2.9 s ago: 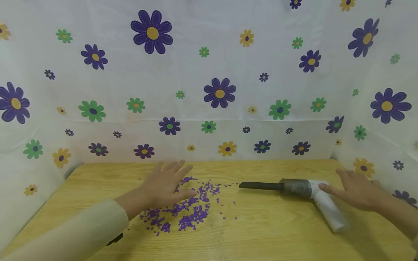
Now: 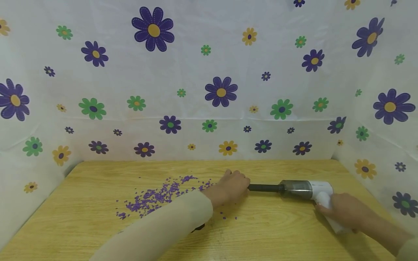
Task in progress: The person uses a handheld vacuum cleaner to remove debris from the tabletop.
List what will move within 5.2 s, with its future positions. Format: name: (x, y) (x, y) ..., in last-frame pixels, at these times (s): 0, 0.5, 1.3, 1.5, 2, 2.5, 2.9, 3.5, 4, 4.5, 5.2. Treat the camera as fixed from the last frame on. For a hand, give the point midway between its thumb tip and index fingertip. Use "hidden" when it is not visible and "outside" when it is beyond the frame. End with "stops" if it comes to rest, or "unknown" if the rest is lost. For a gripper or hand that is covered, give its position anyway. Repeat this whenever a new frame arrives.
white handheld vacuum cleaner with black nozzle: (302, 190) (299, 181) (282, 166) (272, 165) (252, 164) (232, 163) (234, 162) (234, 160) (241, 163) (254, 162) (283, 163)
left hand: (239, 186) (236, 180) (218, 169) (210, 168) (191, 165) (173, 167) (174, 166) (175, 167) (181, 168) (195, 171) (222, 173)
right hand: (310, 204) (309, 197) (289, 181) (281, 181) (260, 179) (242, 176) (244, 177) (244, 173) (246, 174) (258, 170) (285, 171)

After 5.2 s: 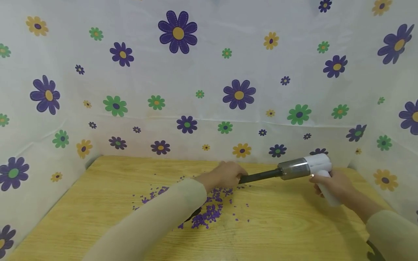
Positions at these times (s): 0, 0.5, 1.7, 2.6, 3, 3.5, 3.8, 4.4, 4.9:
white handheld vacuum cleaner with black nozzle: (298, 168) (312, 171) (297, 172) (282, 171) (276, 171) (270, 168) (266, 167) (256, 165) (250, 164)
left hand: (236, 174) (245, 178) (232, 178) (219, 179) (214, 178) (212, 177) (209, 176) (197, 173) (195, 173)
right hand: (300, 177) (313, 178) (301, 182) (287, 179) (281, 178) (276, 176) (271, 175) (262, 172) (256, 172)

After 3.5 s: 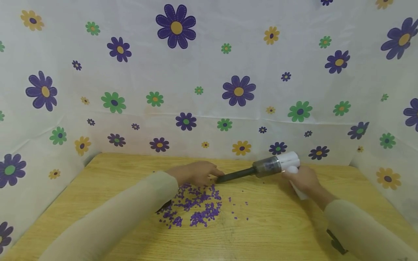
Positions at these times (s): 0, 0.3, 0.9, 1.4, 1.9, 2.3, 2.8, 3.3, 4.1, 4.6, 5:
white handheld vacuum cleaner with black nozzle: (270, 166) (265, 165) (256, 163) (249, 162) (244, 161) (238, 160) (228, 160) (219, 159) (210, 155) (244, 145) (254, 148)
left hand: (211, 175) (208, 173) (196, 170) (194, 170) (189, 168) (187, 169) (183, 165) (177, 164) (170, 159) (199, 155) (209, 158)
right hand: (276, 174) (271, 173) (262, 170) (256, 170) (250, 168) (246, 167) (237, 167) (227, 165) (219, 159) (251, 151) (261, 153)

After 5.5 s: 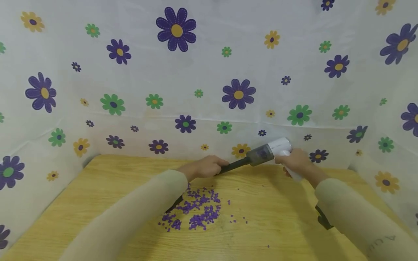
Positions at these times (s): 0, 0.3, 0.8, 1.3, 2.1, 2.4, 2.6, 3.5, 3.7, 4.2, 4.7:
white handheld vacuum cleaner with black nozzle: (263, 154) (285, 157) (315, 159) (311, 165) (300, 187) (294, 183) (291, 179) (279, 170) (276, 170) (276, 178) (270, 173)
left hand: (217, 164) (236, 168) (262, 171) (259, 180) (263, 213) (255, 205) (249, 200) (233, 185) (230, 184) (234, 195) (226, 189)
right hand: (270, 159) (290, 163) (319, 167) (314, 173) (301, 182) (298, 181) (296, 179) (283, 174) (281, 174) (282, 178) (275, 177)

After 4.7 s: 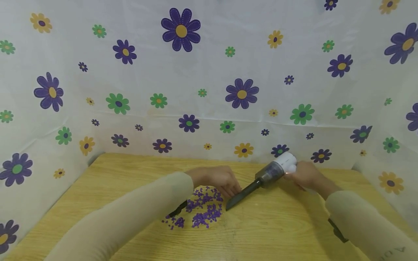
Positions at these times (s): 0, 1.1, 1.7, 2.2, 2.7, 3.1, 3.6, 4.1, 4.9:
white handheld vacuum cleaner with black nozzle: (273, 173) (268, 165) (289, 160) (278, 164) (265, 167) (262, 168) (255, 167) (250, 166) (241, 164)
left hand: (229, 187) (221, 175) (239, 172) (230, 175) (220, 177) (217, 176) (210, 175) (206, 176) (198, 170)
right hand: (278, 176) (273, 172) (293, 167) (283, 170) (271, 172) (269, 174) (262, 172) (258, 172) (249, 169)

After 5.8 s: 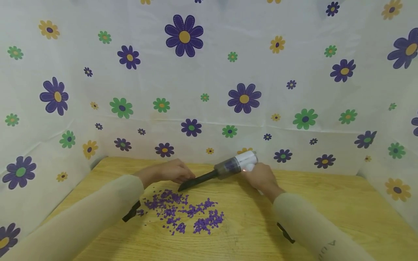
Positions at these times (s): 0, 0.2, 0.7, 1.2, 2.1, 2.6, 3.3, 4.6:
white handheld vacuum cleaner with black nozzle: (231, 167) (230, 168) (222, 168) (216, 168) (203, 165) (196, 166) (211, 159) (242, 161)
left hand: (188, 173) (186, 174) (181, 175) (175, 174) (163, 172) (155, 173) (169, 167) (201, 169)
right hand: (239, 172) (237, 172) (232, 171) (225, 171) (214, 168) (207, 168) (220, 162) (251, 163)

